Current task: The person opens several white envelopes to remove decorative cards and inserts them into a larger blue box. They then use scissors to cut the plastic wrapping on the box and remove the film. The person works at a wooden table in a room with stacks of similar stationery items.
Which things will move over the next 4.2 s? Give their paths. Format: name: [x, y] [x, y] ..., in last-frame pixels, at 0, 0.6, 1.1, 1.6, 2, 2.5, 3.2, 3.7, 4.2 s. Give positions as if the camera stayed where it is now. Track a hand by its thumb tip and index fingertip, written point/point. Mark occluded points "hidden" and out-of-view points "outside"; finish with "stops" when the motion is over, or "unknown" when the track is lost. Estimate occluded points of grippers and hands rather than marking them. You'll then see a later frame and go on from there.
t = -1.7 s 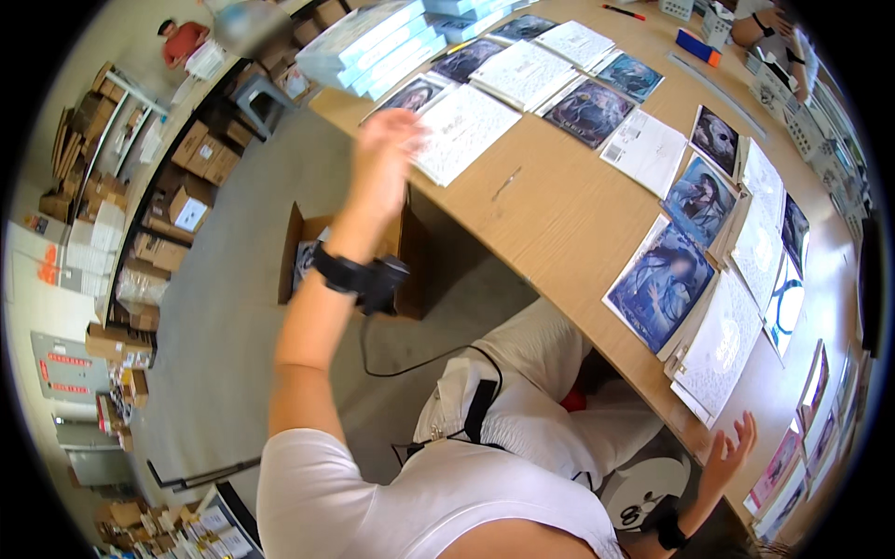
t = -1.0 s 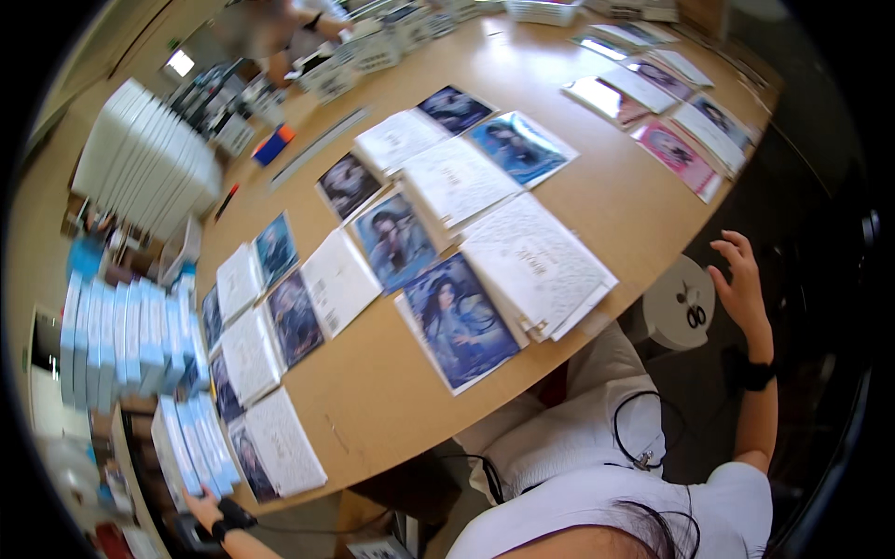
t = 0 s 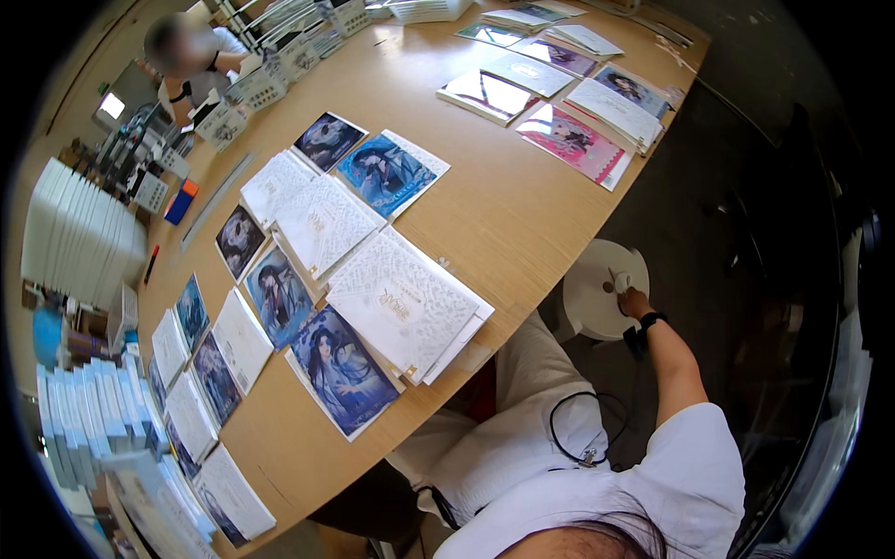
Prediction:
light blue illustrated box: [151, 509] [294, 484] [314, 474] stops
black-handled scissors: [617, 284] [622, 286] [629, 279] [655, 274] [648, 294] [692, 222] [422, 406] [420, 416] [420, 415]
left hand: outside outside/[295, 551] [331, 551]/[323, 531] [314, 540]/[316, 521] [317, 541]/[315, 523] [318, 540]/[317, 521] stops
right hand: [616, 296]/[626, 295] [621, 294]/[634, 290] [633, 289]/[641, 282] [654, 277]/[653, 284] [643, 293]/[652, 304] [685, 228]/[696, 218] [448, 408]/[399, 394] [447, 416]/[395, 402] [447, 415]/[395, 401]

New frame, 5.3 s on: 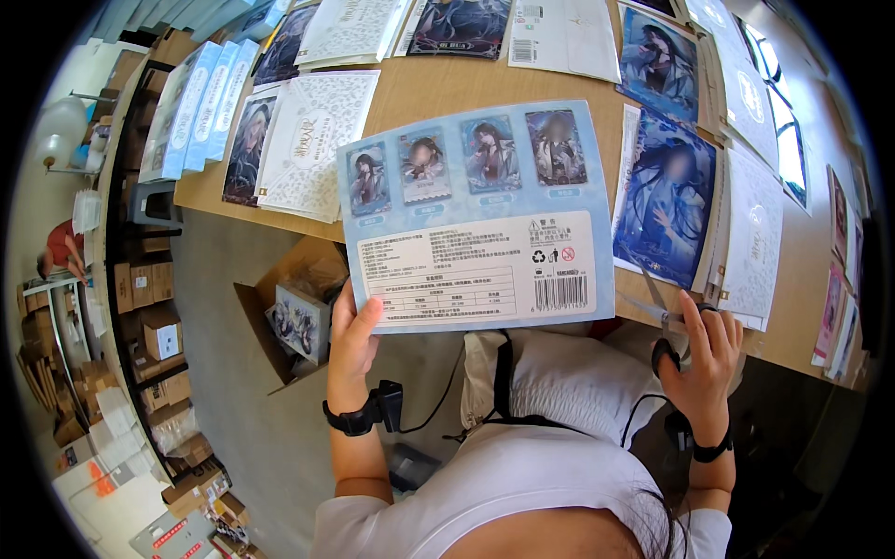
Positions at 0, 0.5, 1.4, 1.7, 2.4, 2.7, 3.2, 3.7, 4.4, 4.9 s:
light blue illustrated box: [475, 217] [476, 219] [473, 218] [485, 210] [511, 209] [512, 209] [503, 207] [473, 223] stops
black-handled scissors: [667, 317] [661, 316] [650, 319] [643, 317] [640, 327] [635, 333] [634, 329] [624, 356] [626, 361] [603, 364]
left hand: [374, 297]/[379, 266] [377, 292]/[387, 267] [373, 297]/[367, 268] [396, 301]/[383, 274] [568, 321]/[580, 254] [573, 324]/[583, 254] [566, 321]/[587, 254] [536, 348]/[576, 289] stops
right hand: [676, 347]/[688, 292] [656, 346]/[674, 294] [653, 346]/[663, 300] [654, 347]/[662, 304] [654, 357]/[660, 318] [650, 365]/[657, 328] [648, 362]/[655, 321] [638, 388]/[642, 346] [640, 384]/[643, 348] [610, 393]/[615, 359]

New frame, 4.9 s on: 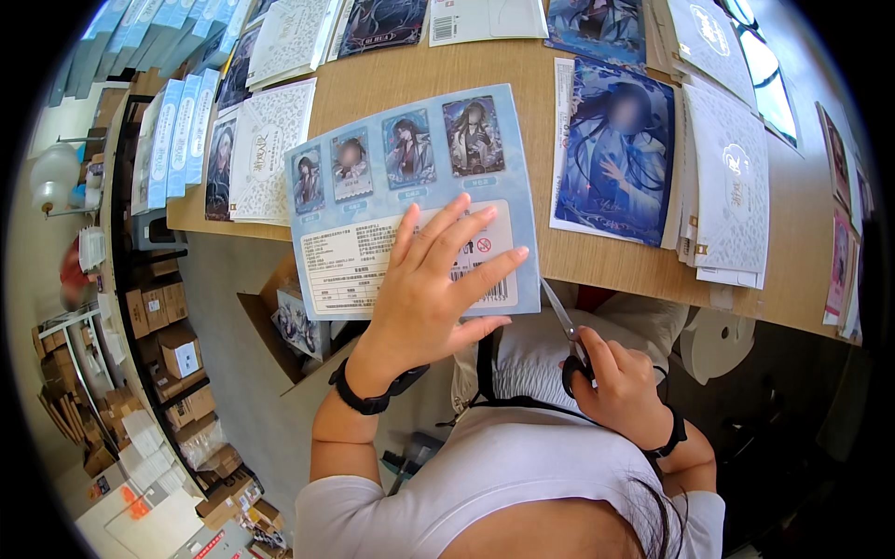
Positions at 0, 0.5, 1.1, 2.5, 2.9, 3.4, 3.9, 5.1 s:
black-handled scissors: [573, 337] [565, 325] [572, 339] [570, 345] [560, 343] [548, 340] [558, 333] [583, 321]
left hand: [493, 324]/[521, 258] [494, 315]/[520, 252] [495, 314]/[525, 249] [490, 312]/[512, 249] [486, 312]/[513, 249] [492, 314]/[511, 250] [494, 314]/[526, 253] [496, 270]/[533, 245]
right hand: [585, 367]/[584, 330] [564, 361]/[571, 328] [564, 369]/[567, 335] [589, 375]/[549, 367] [576, 376]/[536, 364] [564, 375]/[524, 357] [583, 371]/[539, 354] [629, 344]/[569, 345]

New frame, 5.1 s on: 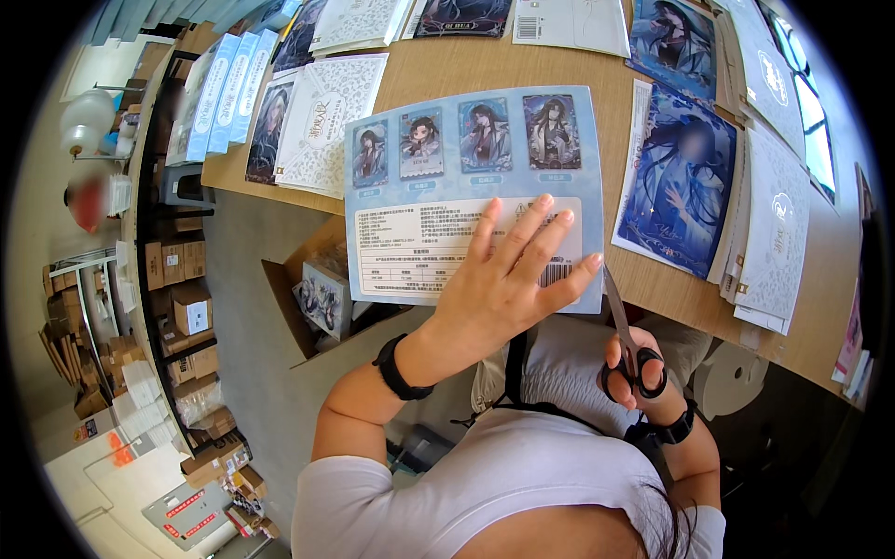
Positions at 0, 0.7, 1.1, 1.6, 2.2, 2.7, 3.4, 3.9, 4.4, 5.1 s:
light blue illustrated box: [473, 198] [477, 193] [480, 189] [493, 193] [489, 190] [478, 193] [477, 199] [290, 210] [305, 211] [167, 248]
black-handled scissors: [625, 340] [618, 338] [622, 334] [614, 328] [615, 320] [616, 322] [616, 330] [649, 374] [677, 374] [683, 363]
left hand: [551, 277]/[593, 258] [545, 277]/[592, 261] [535, 280]/[587, 263] [519, 281]/[580, 263] [518, 277]/[583, 254] [540, 276]/[592, 261] [549, 282]/[596, 264] [265, 386]/[108, 321] [206, 338]/[158, 272] [242, 245]/[306, 192]
right hand: [666, 368]/[606, 362] [655, 368]/[596, 357] [657, 358]/[597, 354] [649, 350]/[586, 347] [649, 343]/[587, 339] [664, 350]/[590, 343] [645, 366]/[590, 347] [648, 455]/[619, 390] [677, 429]/[648, 373] [689, 417]/[653, 359]

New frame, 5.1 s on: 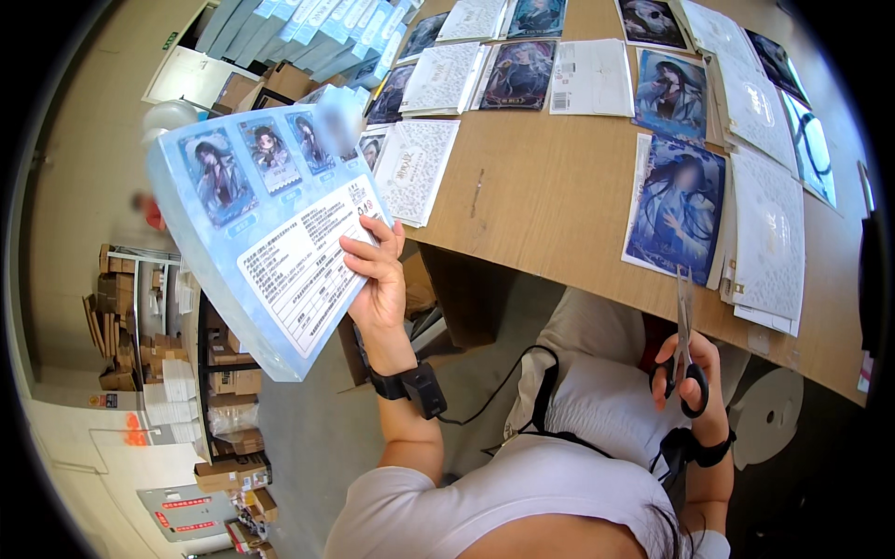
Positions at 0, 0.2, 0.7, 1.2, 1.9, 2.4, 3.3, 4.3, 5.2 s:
light blue illustrated box: [275, 231] [271, 251] [297, 238] [388, 181] [541, 248] [549, 248] stops
black-handled scissors: [684, 349] [681, 348] [683, 346] [688, 343] [660, 380] [643, 380] [628, 349] [628, 351] [646, 345]
left hand: [339, 241]/[392, 217] [351, 239]/[406, 209] [373, 230]/[429, 202] [382, 267]/[330, 234] [576, 334]/[597, 323] [593, 354]/[611, 307] [592, 317]/[615, 288] [583, 314]/[617, 288] [578, 321]/[612, 303]
right hand: [690, 390]/[661, 357] [687, 389]/[659, 356] [688, 383]/[663, 353] [694, 377]/[670, 350] [653, 412]/[647, 394] [636, 411]/[629, 399] [636, 368]/[607, 363] [624, 371]/[610, 364] [637, 367]/[630, 361]

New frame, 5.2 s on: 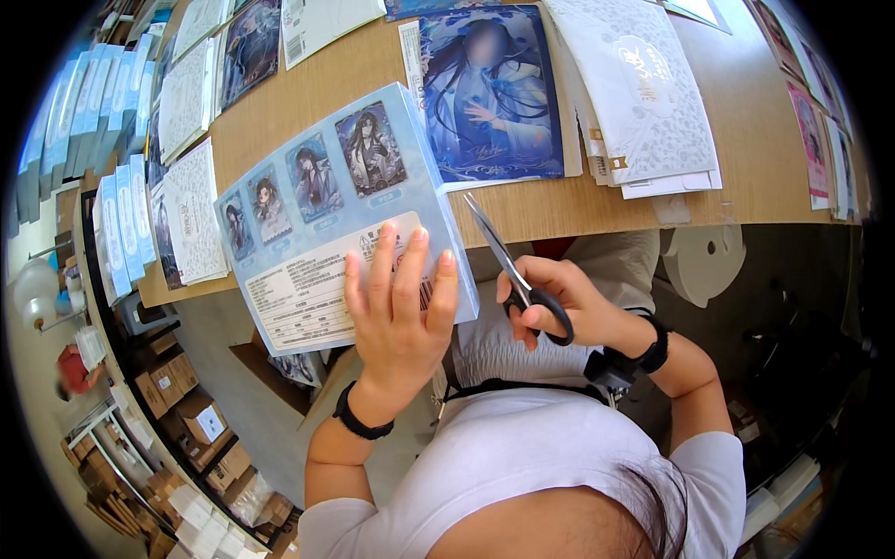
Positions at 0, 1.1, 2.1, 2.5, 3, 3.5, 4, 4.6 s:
black-handled scissors: [517, 282] [531, 310] [511, 311] [508, 311] [521, 296] [521, 290] [530, 283] [511, 273]
right hand: [516, 320]/[508, 306] [553, 331]/[529, 337] [530, 349]/[500, 332] [528, 348]/[499, 332] [544, 321]/[516, 325] [551, 304]/[510, 319] [561, 287]/[518, 313] [543, 279]/[493, 304]

